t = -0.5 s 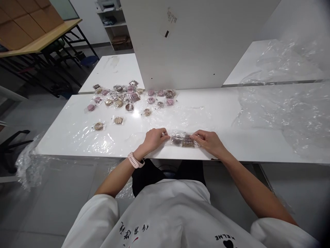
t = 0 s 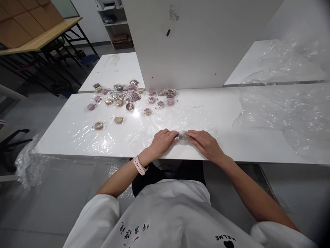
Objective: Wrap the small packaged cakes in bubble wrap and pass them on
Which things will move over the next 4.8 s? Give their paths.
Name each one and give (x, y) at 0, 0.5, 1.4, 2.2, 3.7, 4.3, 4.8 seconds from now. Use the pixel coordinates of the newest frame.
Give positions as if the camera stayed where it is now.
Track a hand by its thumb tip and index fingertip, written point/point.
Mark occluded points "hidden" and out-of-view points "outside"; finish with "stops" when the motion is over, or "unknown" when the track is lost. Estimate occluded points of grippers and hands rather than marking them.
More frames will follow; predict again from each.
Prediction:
small bubble wrap sheet: (180, 131) (176, 132) (196, 134) (185, 131) hidden (231, 78) (231, 78)
large clear bubble wrap sheet: (284, 118) (284, 118) (284, 118) (284, 118) (284, 118) (284, 118) (217, 133)
left hand: (176, 139)/(177, 135) (172, 149)/(173, 149) (191, 143)/(196, 135) (179, 144)/(186, 136) (173, 113)/(175, 112) (173, 112)/(175, 110) (183, 153)/(181, 132)
right hand: (191, 141)/(186, 135) (186, 138)/(183, 132) (207, 155)/(203, 148) (189, 146)/(181, 137) (221, 72)/(225, 71) (201, 140)/(203, 127) (224, 132)/(225, 123)

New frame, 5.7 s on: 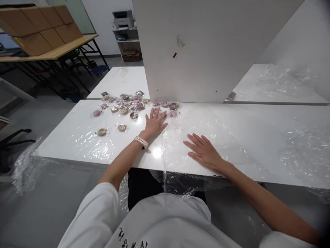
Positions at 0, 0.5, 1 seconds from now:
large clear bubble wrap sheet: (204, 145) (204, 145) (195, 143)
left hand: (167, 123)/(166, 111) (150, 125)/(150, 123) (194, 152)/(197, 141)
right hand: (188, 153)/(182, 142) (181, 138)/(179, 129) (194, 123)/(191, 118)

